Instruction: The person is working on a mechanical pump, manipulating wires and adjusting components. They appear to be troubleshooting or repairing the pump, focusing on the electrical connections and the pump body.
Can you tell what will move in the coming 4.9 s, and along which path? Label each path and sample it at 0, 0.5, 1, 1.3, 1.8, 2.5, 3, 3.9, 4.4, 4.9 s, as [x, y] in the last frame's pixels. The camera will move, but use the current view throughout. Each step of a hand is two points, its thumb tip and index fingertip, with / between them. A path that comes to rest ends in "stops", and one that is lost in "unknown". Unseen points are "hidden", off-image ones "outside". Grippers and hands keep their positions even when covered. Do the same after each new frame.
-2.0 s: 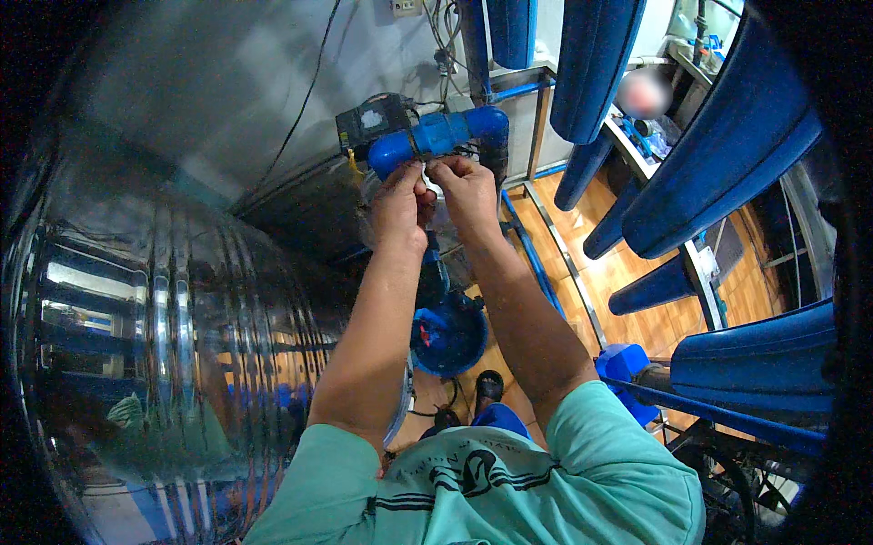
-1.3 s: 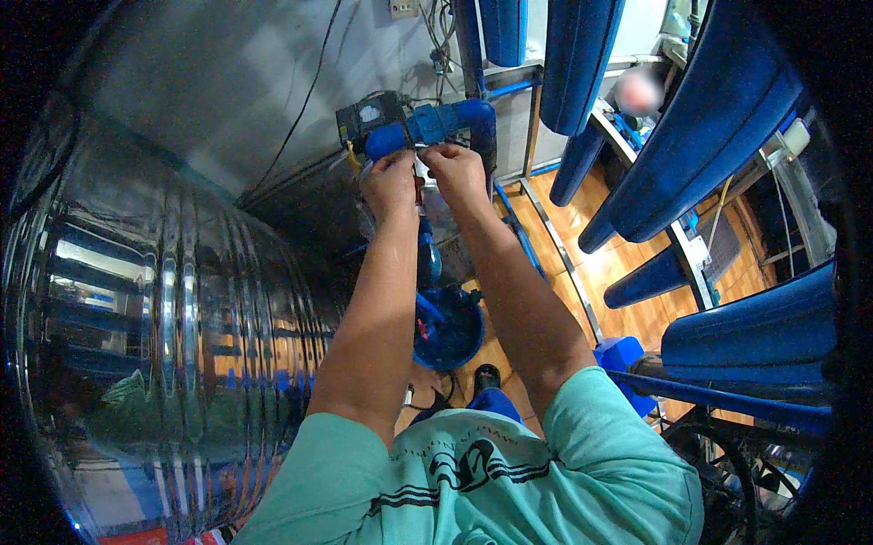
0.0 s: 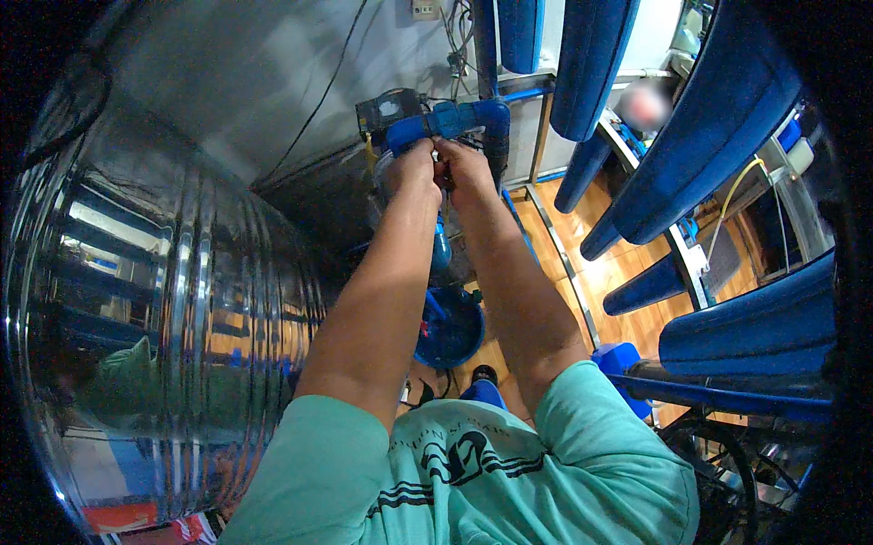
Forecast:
left hand: [428, 137]/[428, 142] [429, 141]/[428, 149] [427, 140]/[431, 145] [426, 146]/[432, 152] [425, 149]/[431, 155] [425, 150]/[419, 151] [427, 144]/[428, 149] [424, 154]/[428, 160] [428, 151]/[430, 155] [418, 171]/[417, 160]
right hand: [436, 139]/[432, 144] [438, 148]/[433, 147] [447, 161]/[432, 150] [445, 152]/[442, 154] [440, 148]/[435, 156] [447, 147]/[449, 142] [444, 149]/[449, 148] [434, 150]/[432, 154] [437, 163]/[443, 164] [438, 168]/[437, 173]

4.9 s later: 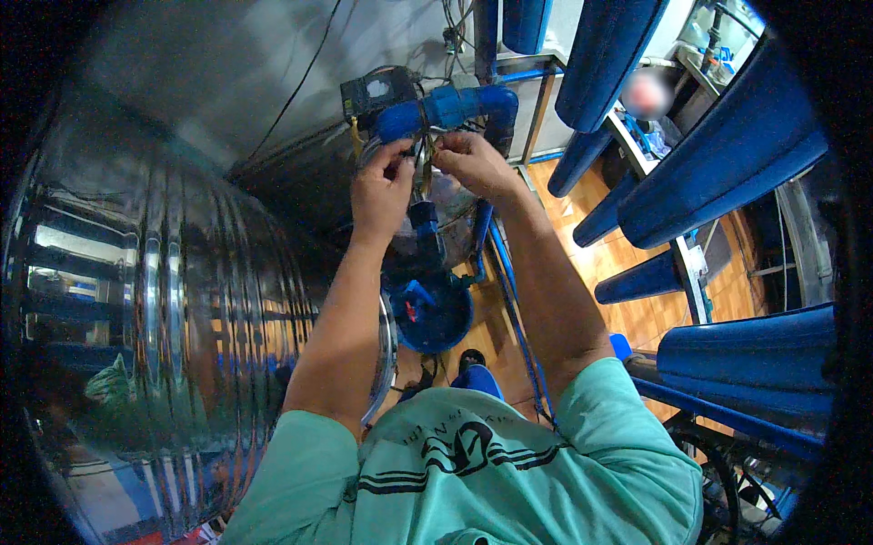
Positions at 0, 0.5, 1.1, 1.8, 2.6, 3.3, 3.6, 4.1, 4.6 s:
left hand: [407, 160]/[406, 147] [430, 150]/[429, 146] [427, 184]/[414, 165] [428, 152]/[421, 144] [416, 147]/[417, 149] [426, 165]/[414, 159] [425, 169]/[415, 164] [414, 161]/[411, 162] [412, 155]/[409, 159]
right hand: [429, 157]/[428, 163] [439, 161]/[444, 156] [481, 144]/[469, 149] [465, 136]/[459, 143] [444, 140]/[444, 149] [468, 148]/[478, 148] [458, 114]/[463, 125] [427, 147]/[423, 151] [426, 156]/[425, 160]

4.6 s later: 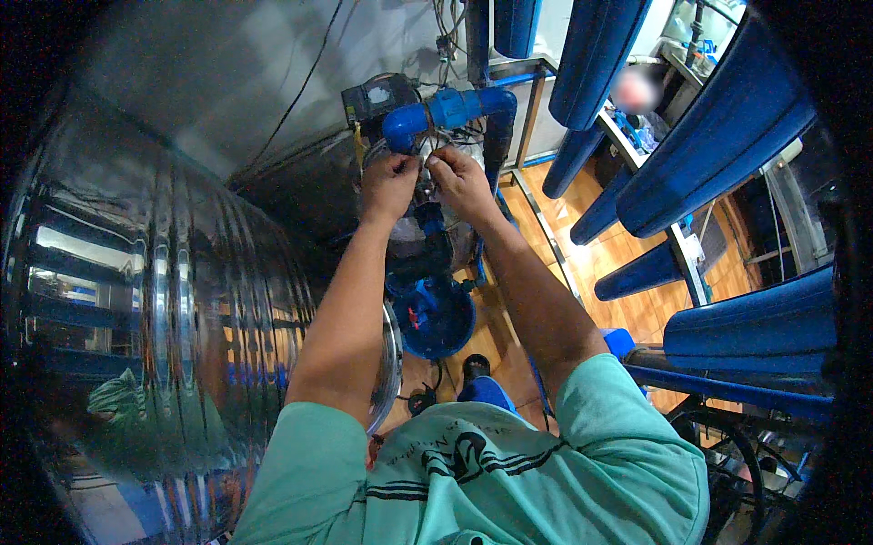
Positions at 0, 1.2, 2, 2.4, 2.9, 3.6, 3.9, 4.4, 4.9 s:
left hand: [417, 157]/[413, 161] [416, 128]/[416, 109] [424, 110]/[413, 98] [414, 122]/[411, 102] [431, 144]/[423, 137] [420, 140]/[417, 139] [416, 132]/[422, 136] [425, 130]/[427, 131] [416, 137]/[421, 140]
right hand: [430, 158]/[429, 162] [427, 131]/[420, 132] [424, 137]/[417, 139] [433, 143]/[429, 145] [440, 150]/[439, 148] [432, 133]/[425, 133] [434, 136]/[428, 137] [438, 132]/[434, 137] [434, 140]/[429, 140]

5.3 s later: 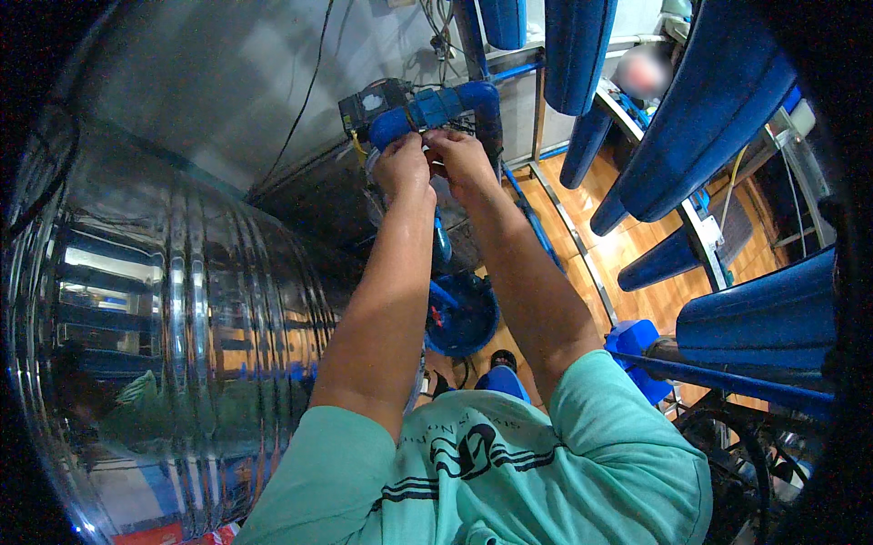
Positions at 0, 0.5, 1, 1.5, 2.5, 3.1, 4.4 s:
left hand: [414, 131]/[416, 133] [409, 143]/[418, 143] [410, 148]/[414, 144] [461, 245]/[458, 221] [418, 167]/[413, 163] [421, 163]/[424, 164] [401, 149]/[400, 141]
right hand: [425, 136]/[422, 137] [428, 142]/[427, 144] [437, 145]/[436, 145] [424, 140]/[417, 151] [440, 179]/[441, 172] [429, 192]/[429, 187] [418, 145]/[413, 152]

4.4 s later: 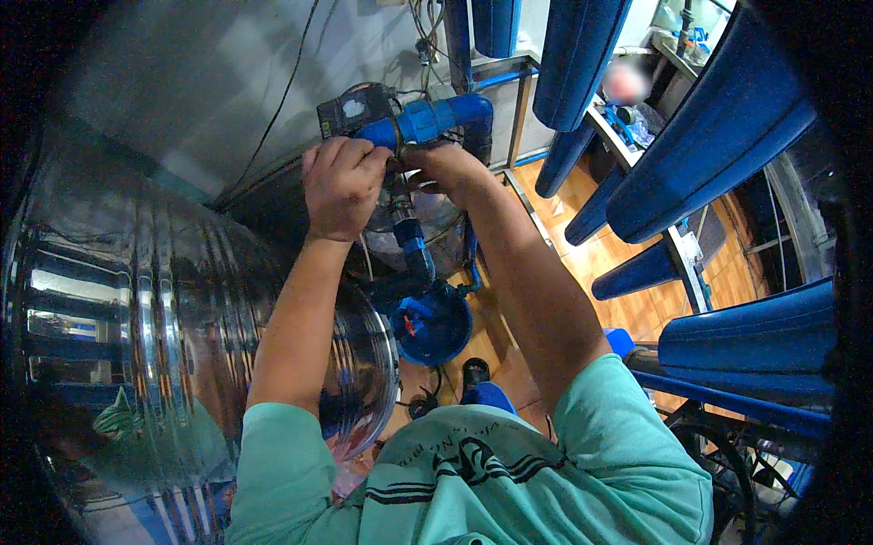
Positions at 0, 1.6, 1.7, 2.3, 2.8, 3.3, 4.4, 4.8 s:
thin black wire: [401, 153] [404, 156] [406, 156] [414, 154] [418, 142] [419, 146] [425, 145] [435, 145]
left hand: [384, 162]/[384, 153] [384, 156]/[384, 155] [383, 156]/[382, 155] [418, 180]/[419, 178] [419, 157]/[429, 153] [419, 161]/[427, 157] [429, 156]/[432, 162] [409, 148]/[434, 159]
right hand: [401, 156]/[394, 162] [418, 151]/[414, 148] [420, 153]/[417, 150] [415, 139]/[418, 138] [411, 133]/[422, 134] [417, 156]/[416, 164] [391, 91]/[402, 110] [448, 98]/[442, 100]

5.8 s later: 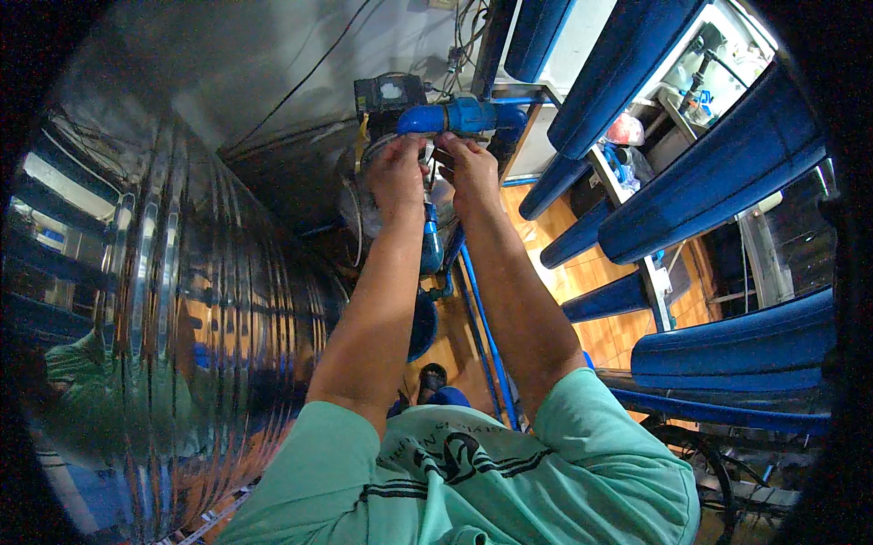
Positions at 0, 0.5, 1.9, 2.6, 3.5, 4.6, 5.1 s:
thin black wire: [435, 144] [453, 141] [473, 145] [438, 143] [434, 148] hidden hidden
left hand: [416, 135]/[419, 137] [446, 159]/[445, 153] [468, 141]/[468, 151] [434, 143]/[442, 105] [420, 158]/[400, 120] [384, 350]/[377, 338] [377, 316]/[374, 311]
right hand: [446, 136]/[440, 139] [466, 144]/[481, 143] [514, 50]/[519, 54] [467, 140]/[465, 145] [488, 129]/[469, 147] [390, 261]/[414, 226] unknown

